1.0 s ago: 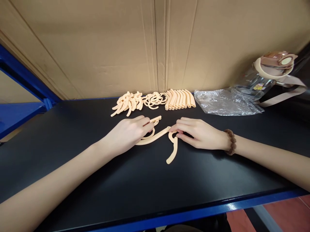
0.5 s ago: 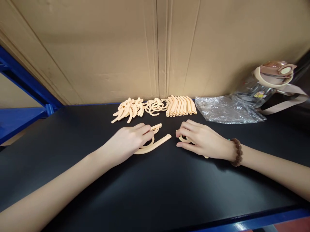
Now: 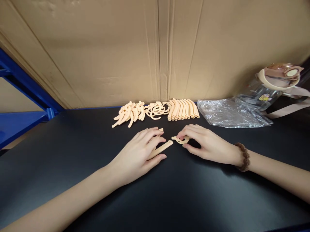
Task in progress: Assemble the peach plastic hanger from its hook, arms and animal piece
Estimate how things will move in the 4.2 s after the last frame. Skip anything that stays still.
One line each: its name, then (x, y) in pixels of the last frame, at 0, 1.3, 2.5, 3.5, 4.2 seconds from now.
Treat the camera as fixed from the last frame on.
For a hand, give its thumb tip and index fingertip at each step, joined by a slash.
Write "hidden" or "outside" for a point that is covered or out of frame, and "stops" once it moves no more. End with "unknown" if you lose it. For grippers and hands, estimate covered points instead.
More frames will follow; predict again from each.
peach animal-shaped hanger piece: (185, 140) (181, 143) (179, 149) (180, 149) (183, 154)
left hand: (164, 155)/(166, 144) (164, 154)/(162, 156) (165, 157)/(164, 161) stops
right hand: (184, 144)/(178, 141) (182, 144)/(177, 150) (180, 155)/(174, 150) (181, 150)/(185, 159) (180, 163)/(185, 157)

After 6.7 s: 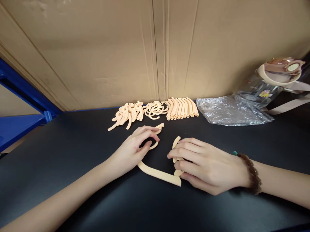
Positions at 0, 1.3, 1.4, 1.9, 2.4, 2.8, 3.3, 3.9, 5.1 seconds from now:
peach folding hanger body with hook and arms: (150, 157) (151, 154) (151, 155) (169, 153) (175, 156) (170, 156) (167, 145) (166, 145) (122, 140)
peach animal-shaped hanger piece: (176, 157) (165, 168) (165, 169) (180, 142) (170, 141) (161, 145) (158, 136) (158, 137) (116, 135)
left hand: (152, 141)/(159, 145) (140, 135)/(147, 136) (141, 136)/(147, 136) (146, 139)/(158, 136) (163, 160)/(159, 150) (163, 169)/(167, 138) (162, 159)/(163, 132) (161, 158)/(163, 133) (116, 148)/(125, 130)
right hand: (182, 174)/(179, 173) (190, 184)/(170, 181) (190, 178)/(170, 179) (189, 142)/(178, 147) (181, 143)/(178, 142) (180, 144)/(176, 137) (182, 139)/(185, 146) (181, 140)/(184, 147) (183, 132)/(180, 139)

